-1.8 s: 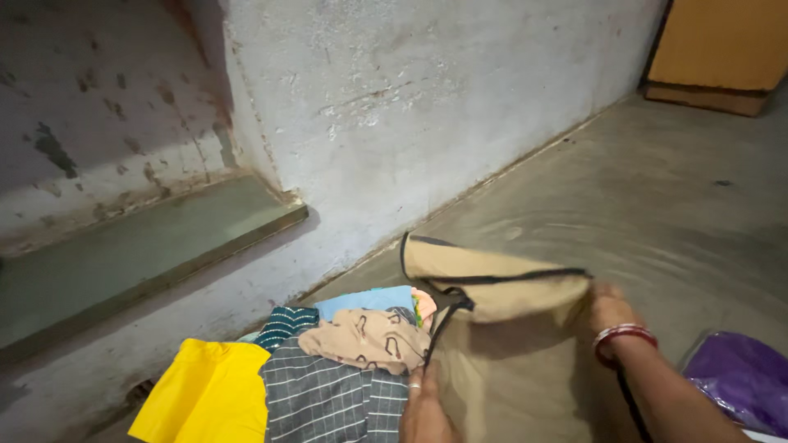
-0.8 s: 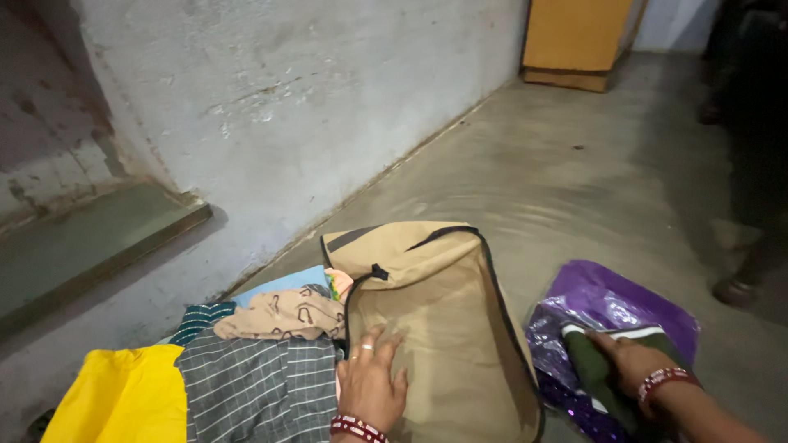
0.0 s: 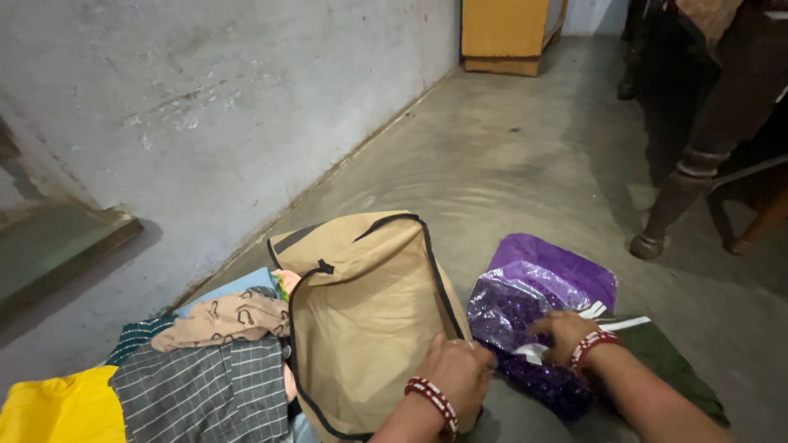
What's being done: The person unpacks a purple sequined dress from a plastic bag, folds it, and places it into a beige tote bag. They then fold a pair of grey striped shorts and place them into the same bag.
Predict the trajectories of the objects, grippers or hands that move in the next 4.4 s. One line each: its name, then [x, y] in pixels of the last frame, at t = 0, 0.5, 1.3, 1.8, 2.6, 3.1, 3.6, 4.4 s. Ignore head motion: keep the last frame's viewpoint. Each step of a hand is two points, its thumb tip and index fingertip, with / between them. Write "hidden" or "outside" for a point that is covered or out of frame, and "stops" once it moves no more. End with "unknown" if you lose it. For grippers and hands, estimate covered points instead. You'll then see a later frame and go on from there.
purple sequined dress: [538, 310] [538, 310] [533, 300] [534, 299] [533, 300] [528, 304] [504, 304] [491, 305]
left hand: [484, 370]/[489, 372] [490, 397]/[485, 381] [512, 369]/[517, 343] [528, 345]/[532, 305] [535, 313]/[526, 299] [518, 279]/[510, 270] [476, 251]/[475, 253] [412, 261]/[417, 262]
right hand: [547, 357]/[533, 330] [541, 350]/[545, 325] [547, 296]/[552, 295] [557, 285]/[555, 290] [566, 294]/[567, 296] [593, 322]/[609, 302] [591, 311]/[595, 295] [631, 297]/[633, 291]

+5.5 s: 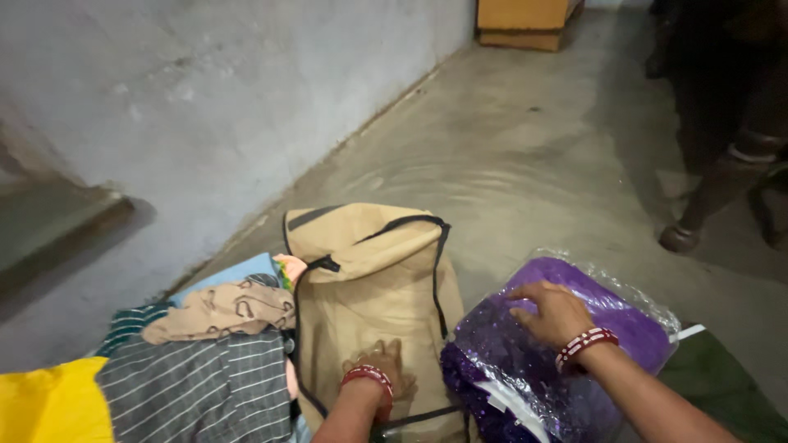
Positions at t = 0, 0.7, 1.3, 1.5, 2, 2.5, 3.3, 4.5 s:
beige fabric bag with black trim: [372, 320] [372, 315] [365, 286] [362, 282] [354, 285] stops
purple sequined dress: [548, 359] [548, 359] [548, 359] [548, 359] [548, 359] [533, 329] [493, 317] [505, 325]
clear plastic bag: [573, 345] [557, 328] [557, 328] [557, 328] [557, 328] [559, 328] [579, 344] outside
left hand: [416, 380]/[395, 340] [407, 344]/[390, 309] [390, 294]/[378, 268] [388, 285]/[377, 260] [422, 302]/[408, 291] [473, 408]/[471, 374] [445, 269]/[437, 255] [491, 220]/[463, 199]
right hand: [512, 312]/[510, 296] [452, 309]/[464, 296] [440, 269]/[441, 265] [437, 261]/[441, 257] [473, 291]/[475, 282] [569, 344]/[576, 328] [631, 336]/[622, 322] [677, 280]/[674, 266]

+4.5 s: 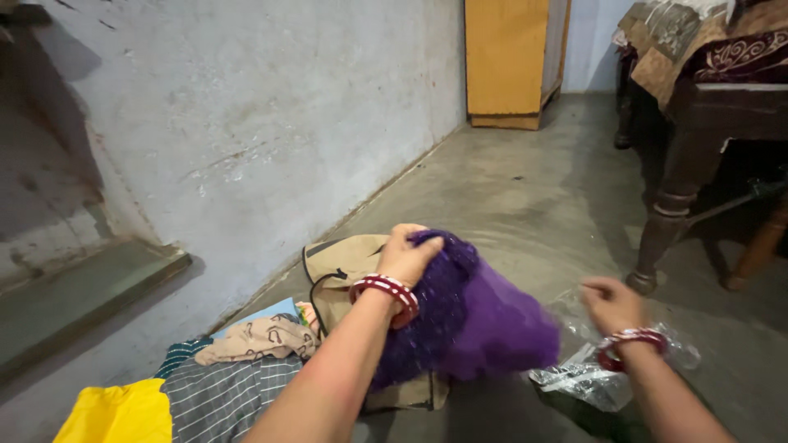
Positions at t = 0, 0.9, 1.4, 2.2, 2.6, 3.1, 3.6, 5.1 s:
purple sequined dress: [462, 314] [434, 323] [416, 318] [409, 292] [382, 236] [340, 168] [330, 155] [336, 223]
left hand: [440, 241]/[427, 232] [428, 272]/[404, 209] [342, 231]/[340, 232] [317, 184]/[317, 172] [252, 173]/[230, 128] outside outside [339, 37]/outside
right hand: [582, 287]/[584, 279] [448, 244]/[443, 221] [473, 225]/[465, 224] [458, 227]/[464, 224] [518, 108]/[533, 129] outside outside [365, 42]/[370, 17]

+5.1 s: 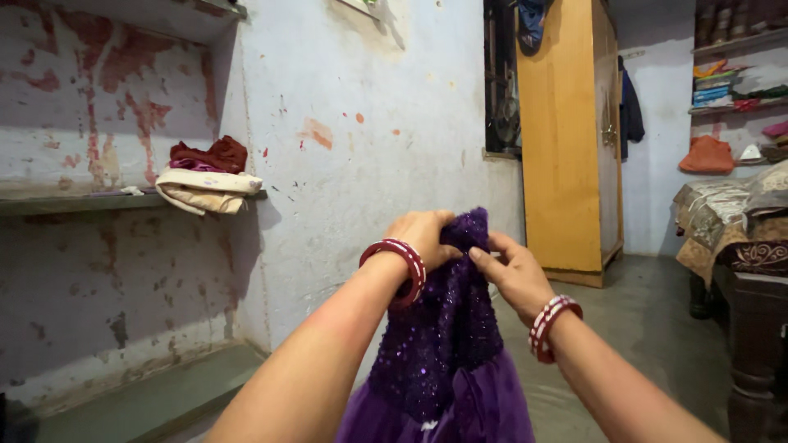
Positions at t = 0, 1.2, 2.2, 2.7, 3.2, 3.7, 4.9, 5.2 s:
purple sequined dress: [441, 363] [462, 337] [612, 353] [626, 373] outside outside outside outside
left hand: [459, 255]/[454, 218] [378, 187]/[373, 162] [506, 194]/[492, 189] [440, 233]/[445, 253] outside outside outside outside
right hand: [471, 255]/[471, 238] [612, 372]/[605, 353] outside/[786, 316] [773, 375]/[755, 352] outside outside outside outside

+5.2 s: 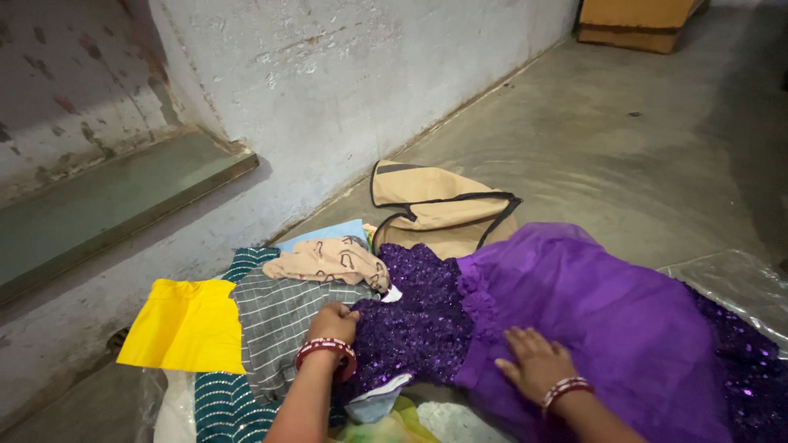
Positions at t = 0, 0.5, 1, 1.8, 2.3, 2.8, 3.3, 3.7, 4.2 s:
purple sequined dress: [542, 326] [541, 329] [541, 339] [542, 336] [541, 334] [541, 307] [566, 305] [605, 295] [626, 260]
left hand: [358, 312]/[347, 314] [356, 313]/[347, 320] [356, 311]/[347, 316] [351, 291]/[350, 300] [354, 295]/[348, 296] [351, 298]/[364, 299] [385, 272]/[395, 231] [386, 181]/[403, 152] [412, 50]/[407, 11]
right hand: [499, 362]/[508, 332] [478, 361]/[477, 315] [566, 368]/[583, 331] [529, 424]/[544, 349] [536, 441]/[551, 362] [595, 356]/[586, 333] [686, 348]/[676, 328] outside outside

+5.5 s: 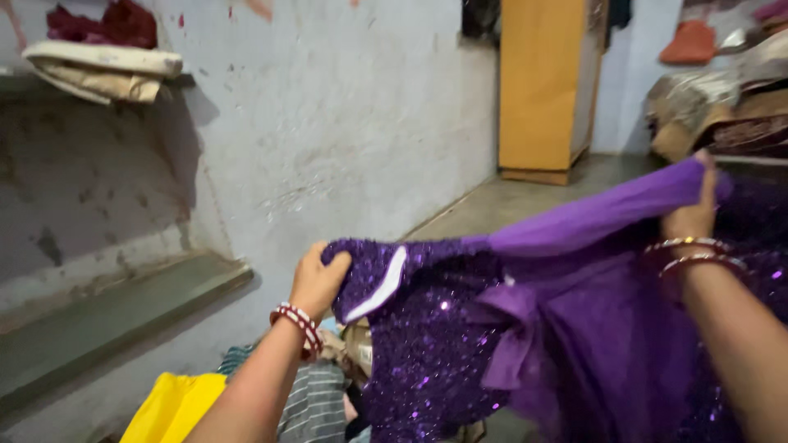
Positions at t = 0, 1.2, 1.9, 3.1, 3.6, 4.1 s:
purple sequined dress: [542, 320] [486, 410] [484, 405] [474, 393] [465, 387] [463, 386]
left hand: [345, 255]/[343, 257] [329, 376]/[310, 368] [349, 440]/outside [325, 420]/[331, 404] [333, 384]/[319, 401] [342, 391]/[312, 392]
right hand: [698, 160]/[690, 153] [581, 420]/[581, 401] outside [603, 400]/[597, 385] [541, 360]/[535, 323] [552, 441]/[558, 378]

